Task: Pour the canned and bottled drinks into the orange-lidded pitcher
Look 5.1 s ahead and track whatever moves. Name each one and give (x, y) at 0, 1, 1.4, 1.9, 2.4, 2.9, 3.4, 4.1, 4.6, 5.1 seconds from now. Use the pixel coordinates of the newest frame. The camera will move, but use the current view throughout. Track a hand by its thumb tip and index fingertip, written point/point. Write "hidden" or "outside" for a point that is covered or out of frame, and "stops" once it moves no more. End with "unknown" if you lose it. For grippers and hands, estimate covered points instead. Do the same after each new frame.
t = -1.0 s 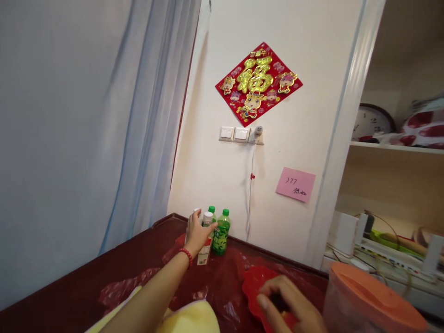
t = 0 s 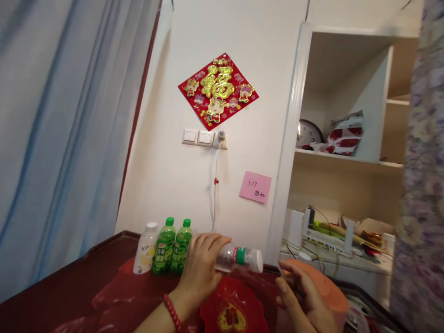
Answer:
clear bottle with red and white label: (226, 257) (230, 272) (230, 271) (222, 258) (227, 273) (240, 283) (241, 282) (236, 285) (231, 287) (231, 288)
white bottle cap: (257, 261) (256, 282) (259, 281) (255, 297) hidden hidden hidden hidden hidden hidden
orange-lidded pitcher: (316, 301) (316, 301) (316, 301) (316, 301) (316, 301) (316, 301) (316, 301) (309, 317) (299, 305) (290, 293)
left hand: (219, 263)/(231, 241) (221, 277)/(238, 258) (221, 276)/(238, 258) (222, 273)/(223, 245) (233, 278)/(224, 254) (241, 291)/(232, 262) (241, 292)/(232, 265) (237, 300)/(234, 271) (235, 305)/(235, 275) (235, 308)/(234, 277)
right hand: (279, 278)/(277, 265) (258, 291)/(260, 267) (259, 286)/(262, 266) (251, 312)/(243, 287) outside (344, 279)/(340, 289) (372, 279)/(366, 278) (362, 321)/outside unknown

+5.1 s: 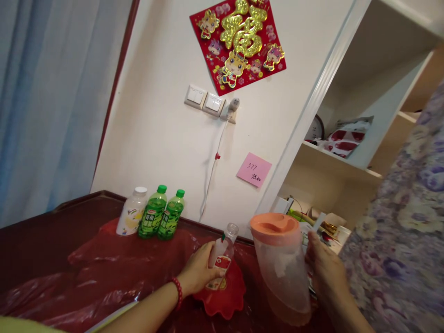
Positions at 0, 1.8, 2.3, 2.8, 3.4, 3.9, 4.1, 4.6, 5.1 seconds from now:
orange-lidded pitcher: (282, 268) hidden (280, 240) (280, 238) stops

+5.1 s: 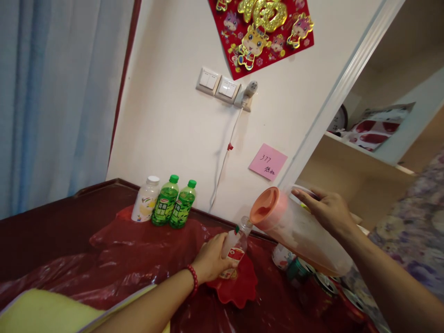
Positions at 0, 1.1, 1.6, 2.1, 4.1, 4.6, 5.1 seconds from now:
orange-lidded pitcher: (301, 232) (300, 231) (300, 231) (301, 231) (301, 231) (298, 233) (296, 254)
right hand: (292, 190)/(300, 200) (292, 189)/(299, 200) (292, 189)/(298, 199) (292, 189)/(299, 200) (291, 189)/(299, 201) (294, 192)/(309, 210) (323, 222)/(326, 244)

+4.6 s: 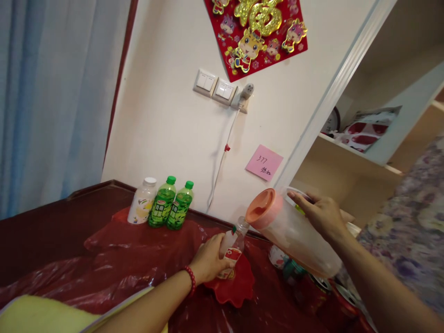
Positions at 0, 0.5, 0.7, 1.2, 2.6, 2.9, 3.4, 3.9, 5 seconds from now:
white bottle cap: hidden hidden hidden hidden outside outside (239, 290) (248, 219) (244, 222)
orange-lidded pitcher: (293, 232) (292, 253) (303, 268) outside outside stops
left hand: (230, 264)/(230, 241) (231, 260)/(231, 238) (232, 258)/(230, 236) (236, 255)/(232, 236) (239, 261)/(232, 238) (236, 261)/(232, 238) (233, 263)/(229, 242) (232, 264)/(229, 242) (232, 266)/(229, 243)
right hand: (290, 193)/(304, 209) (317, 221)/(320, 243) (336, 241)/(336, 265) (396, 319)/(377, 326) outside outside (238, 307)/(226, 277) (246, 218)/(254, 220) (243, 222)/(244, 219)

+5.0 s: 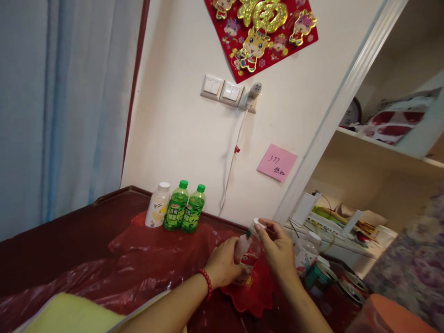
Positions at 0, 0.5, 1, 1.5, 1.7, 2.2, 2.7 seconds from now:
right hand: (258, 225)/(258, 221) (263, 228)/(261, 223) (262, 225)/(259, 225) (259, 227)/(258, 222) (261, 225)/(260, 219) (260, 226)/(260, 219) (265, 234)/(270, 224)

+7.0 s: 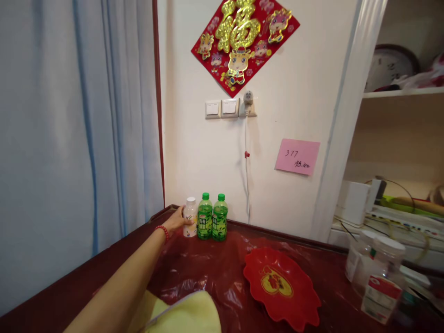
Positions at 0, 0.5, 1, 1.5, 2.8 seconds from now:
bottle with white and yellow label: (190, 218) (180, 204) (278, 291) (289, 310) (285, 305)
left hand: (197, 222)/(192, 207) (186, 203)/(180, 197) (266, 293)/(283, 274) (272, 302)/(295, 300) (265, 295)/(291, 290)

